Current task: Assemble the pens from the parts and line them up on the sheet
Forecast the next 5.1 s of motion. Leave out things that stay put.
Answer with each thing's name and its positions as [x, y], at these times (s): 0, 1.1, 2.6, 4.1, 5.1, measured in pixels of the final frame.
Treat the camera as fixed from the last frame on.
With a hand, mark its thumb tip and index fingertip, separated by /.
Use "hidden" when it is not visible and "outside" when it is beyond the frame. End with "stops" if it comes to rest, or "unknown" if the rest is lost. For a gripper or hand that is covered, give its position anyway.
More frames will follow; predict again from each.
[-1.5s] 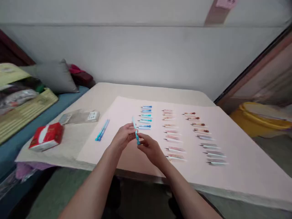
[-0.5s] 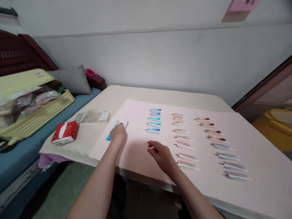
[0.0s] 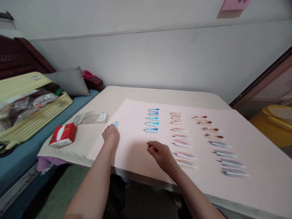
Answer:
teal assembled pen: [116, 126] [114, 132] stops
pale blue pen front barrel: [151, 131] [151, 131] [149, 134] [135, 128] [144, 130]
thin pen refill: [151, 130] [151, 130] [151, 130] [145, 131] [150, 135]
left hand: [114, 130]/[114, 129] [136, 125]/[135, 126] [146, 138]/[145, 137] [135, 128]/[134, 126] [145, 129]/[145, 130]
right hand: [149, 148]/[147, 145] [157, 132]/[156, 132] [154, 137]/[153, 136] stops

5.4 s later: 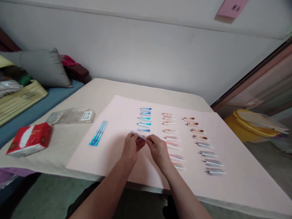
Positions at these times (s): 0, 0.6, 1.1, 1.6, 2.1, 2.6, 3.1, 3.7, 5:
pale blue pen front barrel: [137, 135] [130, 133] [125, 130] [126, 129] [128, 129] [128, 130] [130, 128] [128, 128] [127, 128]
thin pen refill: [144, 139] [138, 134] [134, 131] [135, 132] hidden hidden hidden hidden hidden
blue pen rear barrel: [144, 130] [144, 130] [142, 132] [143, 134] [141, 136] [141, 137] [142, 137] [140, 137] [138, 138]
left hand: [139, 134]/[139, 134] [131, 132]/[131, 131] [125, 130]/[125, 128] [125, 128]/[125, 128] [129, 128]/[128, 128] [130, 128]/[129, 129] [132, 128]/[131, 128] [132, 127]/[130, 127] [130, 126]/[127, 125]
right hand: [148, 140]/[146, 143] [152, 132]/[150, 131] [147, 134]/[145, 134] [151, 138]/[147, 137] [148, 139]/[144, 140] [148, 139]/[144, 141] [147, 140]/[144, 141] [146, 141]/[142, 140] [144, 142]/[140, 141]

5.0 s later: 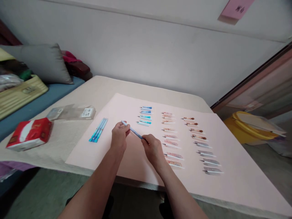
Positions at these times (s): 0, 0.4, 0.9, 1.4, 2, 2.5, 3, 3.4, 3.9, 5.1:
pale blue pen front barrel: [127, 125] [127, 125] [128, 126] [128, 125] [125, 123] [108, 122] [107, 122] [107, 122] [106, 125] [106, 125]
blue pen rear barrel: [138, 135] [138, 135] [139, 135] [139, 135] [134, 138] hidden hidden hidden [100, 138] [100, 138]
left hand: [131, 124]/[127, 122] [131, 124]/[128, 123] [131, 124]/[129, 124] [133, 125]/[130, 124] [131, 125]/[127, 122] [106, 126]/[106, 126] [106, 127]/[104, 127] [105, 126]/[104, 127] [125, 127]/[124, 128] [128, 129]/[127, 129]
right hand: [144, 139]/[140, 139] [144, 139]/[141, 139] [145, 139]/[142, 139] [145, 139]/[142, 138] [143, 137]/[143, 133] [146, 138]/[144, 135] [148, 137]/[146, 135] [147, 138]/[144, 136] [148, 137]/[146, 136] [146, 128]/[146, 127]

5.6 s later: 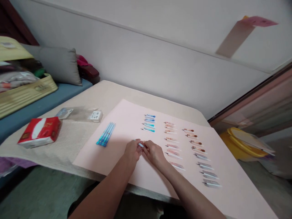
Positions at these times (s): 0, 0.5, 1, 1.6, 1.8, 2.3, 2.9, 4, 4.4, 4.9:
pale teal pen front barrel: [141, 146] [137, 140] [135, 138] [133, 134] [135, 135] [141, 136] [139, 137] [132, 133] [135, 134] [139, 135]
thin pen refill: [147, 130] [147, 130] [146, 134] [147, 140] [147, 141] [147, 141] [146, 142] [140, 137] hidden hidden
teal pen rear barrel: [150, 129] [150, 129] [150, 129] [150, 129] [150, 129] [150, 129] [150, 129] [149, 140] [147, 140] [147, 142]
left hand: [141, 140]/[139, 140] [138, 135]/[135, 136] [134, 133]/[133, 134] [131, 130]/[131, 132] [133, 129]/[133, 131] [142, 132]/[142, 133] [140, 134]/[139, 134] [133, 130]/[132, 131] [136, 130]/[136, 131] [140, 133]/[140, 134]
right hand: [144, 147]/[144, 148] [157, 135]/[154, 134] [154, 138]/[152, 139] [160, 146]/[157, 148] [159, 147]/[155, 149] [152, 144]/[148, 146] [150, 142]/[150, 143] [155, 143]/[152, 143] [154, 144]/[150, 146] [154, 145]/[150, 147]

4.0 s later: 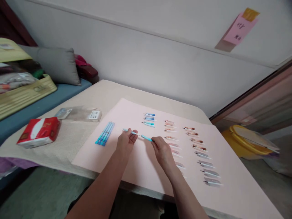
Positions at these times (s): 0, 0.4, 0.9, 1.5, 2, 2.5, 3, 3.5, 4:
pale teal pen front barrel: [130, 132] [133, 132] [136, 134] [138, 132] stops
left hand: [131, 129]/[130, 129] [134, 129]/[134, 130] [138, 131]/[138, 132] [141, 131]/[141, 132] [140, 130]/[138, 133] [140, 130]/[137, 130] [140, 130]/[136, 128] stops
right hand: [153, 141]/[150, 141] [152, 143]/[148, 144] [152, 144]/[149, 145] [152, 146]/[149, 148] stops

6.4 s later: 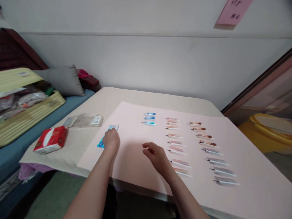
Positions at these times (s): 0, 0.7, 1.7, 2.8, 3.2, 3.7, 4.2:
pale teal pen front barrel: [117, 128] [115, 129] [111, 131] stops
pale teal pen front barrel: [149, 125] [149, 125] [149, 125] [146, 133] [134, 136] [132, 135] [132, 134]
left hand: [114, 133]/[116, 133] [111, 133]/[113, 133] [133, 130]/[134, 131] [135, 135]/[134, 135] [136, 134]/[135, 135] [133, 132]/[132, 133] [132, 131]/[131, 132]
right hand: [145, 150]/[142, 147] [145, 151]/[142, 149] [151, 135]/[150, 136] [152, 134]/[150, 134] [141, 137]/[142, 138] [155, 128]/[154, 129] [153, 130]/[151, 131]

